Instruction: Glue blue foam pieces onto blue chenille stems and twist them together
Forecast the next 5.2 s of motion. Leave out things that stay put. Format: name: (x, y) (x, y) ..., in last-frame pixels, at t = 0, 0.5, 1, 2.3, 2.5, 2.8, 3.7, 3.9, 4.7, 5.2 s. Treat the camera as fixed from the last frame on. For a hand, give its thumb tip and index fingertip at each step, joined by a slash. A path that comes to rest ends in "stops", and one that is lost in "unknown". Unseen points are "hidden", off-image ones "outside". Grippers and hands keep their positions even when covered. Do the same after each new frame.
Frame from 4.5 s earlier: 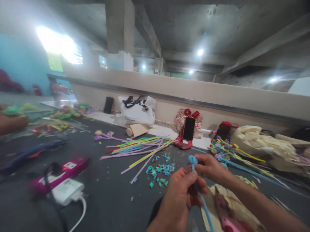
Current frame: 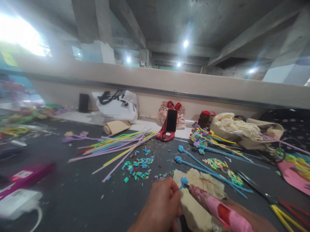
blue chenille stem with flower head: (184, 184) (183, 183) (184, 179) (186, 185) (190, 190) (190, 194) (190, 195) (191, 195) (191, 187) (191, 188)
small blue foam piece: hidden hidden (187, 190) (192, 194) hidden hidden hidden hidden hidden hidden
left hand: (177, 198)/(181, 200) (177, 195)/(181, 199) (185, 185)/(184, 206) (188, 191)/(188, 211) (185, 198)/(187, 206) (185, 203)/(187, 213) (184, 205)/(187, 213) (186, 204)/(188, 212) (189, 192)/(187, 206) (189, 193)/(186, 208)

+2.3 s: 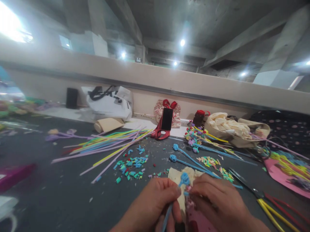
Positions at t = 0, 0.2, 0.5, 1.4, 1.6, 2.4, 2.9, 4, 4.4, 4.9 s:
blue chenille stem with flower head: (181, 184) (185, 189) (184, 193) (185, 194) (185, 193) (186, 186) (186, 186) (180, 181) (178, 183) (179, 191)
pink hot glue gun: (198, 220) (198, 220) (198, 220) (198, 220) (198, 220) (198, 220) (198, 220) (198, 220) (198, 220) (231, 220)
left hand: (183, 190)/(182, 210) (179, 197)/(181, 205) (179, 202)/(181, 212) (179, 204)/(181, 212) (180, 203)/(182, 211) (183, 191)/(181, 205) (184, 192)/(180, 207) (184, 188)/(174, 192) (180, 186)/(175, 192) (179, 199)/(177, 202)
right hand: (194, 194)/(192, 199) (199, 188)/(197, 193) (196, 191)/(194, 199) (194, 190)/(195, 200) (194, 189)/(195, 199) (205, 187)/(195, 175) (202, 193)/(189, 180) (203, 185)/(195, 173) (213, 226)/(214, 224) (236, 231)/(226, 226)

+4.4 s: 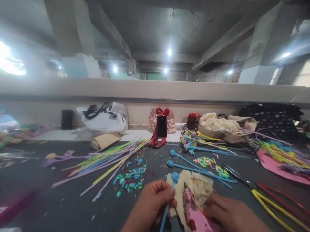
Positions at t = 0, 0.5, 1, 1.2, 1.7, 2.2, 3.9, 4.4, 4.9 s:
blue chenille stem with flower head: (173, 186) (176, 194) (171, 184) (168, 182) (162, 177) (164, 179) (164, 179) (175, 182) (166, 176)
pink hot glue gun: (196, 215) (209, 207) (213, 178) (207, 173) (201, 166) (201, 180) (209, 180) hidden hidden
left hand: (175, 189)/(171, 195) (176, 202)/(175, 205) (175, 184)/(173, 193) (170, 182)/(171, 191) (164, 178)/(165, 186) (166, 179)/(168, 190) (167, 180)/(167, 191) (175, 195)/(175, 203) (166, 182)/(168, 189)
right hand: (210, 223)/(211, 220) (226, 221)/(218, 219) (222, 190)/(210, 183) (211, 192)/(198, 179) (202, 181)/(195, 184) (203, 193)/(194, 194) (210, 194)/(199, 179) unknown

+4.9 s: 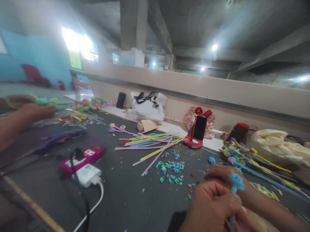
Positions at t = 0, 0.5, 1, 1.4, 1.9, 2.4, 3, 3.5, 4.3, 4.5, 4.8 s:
blue chenille stem with flower head: (234, 190) (237, 185) (231, 183) (231, 185) (221, 179) (211, 177) (218, 183) (215, 181) (217, 184) (221, 190) (224, 196)
left hand: (241, 199)/(236, 206) (239, 201)/(235, 197) (236, 192)/(231, 192) (232, 192)/(230, 195) (224, 180)/(221, 186) (215, 175)/(214, 183) (223, 181)/(224, 193) (220, 182)/(222, 195) (221, 187)/(225, 204) (224, 195)/(225, 210) (228, 202)/(230, 219)
right hand: (203, 178)/(201, 183) (177, 166)/(176, 168) (177, 168)/(176, 171) (183, 162)/(181, 161) (191, 160)/(191, 160) (225, 177)/(225, 182) (225, 189)/(228, 195) (227, 184)/(223, 190) (231, 187)/(231, 191) (238, 184)/(239, 189) (237, 191)/(237, 194)

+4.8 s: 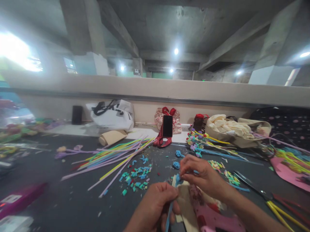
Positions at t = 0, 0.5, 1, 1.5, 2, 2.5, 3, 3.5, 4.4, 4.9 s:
blue chenille stem with flower head: (175, 186) (177, 188) (177, 188) (175, 183) (170, 177) (168, 179) (168, 181) (166, 182) (173, 182) (158, 171)
left hand: (178, 190)/(179, 205) (181, 193)/(181, 208) (181, 193)/(180, 209) (178, 186)/(176, 198) (172, 178)/(174, 185) (169, 176)/(173, 183) (171, 178)/(171, 180) (170, 177)/(166, 180) (176, 189)/(175, 198) (159, 175)/(164, 180)
right hand: (182, 178)/(183, 180) (182, 181)/(182, 184) (183, 181)/(182, 185) (194, 163)/(189, 164) (184, 168)/(184, 172) (182, 171)/(181, 177) (181, 177)/(183, 182) (169, 199)/(176, 206) (166, 173)/(168, 178) (144, 154)/(146, 157)

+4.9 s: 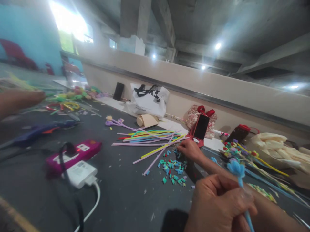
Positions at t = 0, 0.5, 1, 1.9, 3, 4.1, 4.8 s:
blue chenille stem with flower head: (241, 183) (236, 179) (213, 176) (228, 195) (230, 196) (237, 216) (235, 207)
left hand: (254, 192)/(246, 197) (244, 186)/(240, 193) (223, 173)/(222, 182) (234, 191)/(227, 198) (233, 190)/(232, 206) (247, 216)/(240, 225) (246, 209)/(238, 218)
right hand: (179, 148)/(179, 151) (179, 145)/(181, 149) (213, 170)/(209, 167) (235, 199)/(236, 203) (242, 197)/(237, 199) outside outside

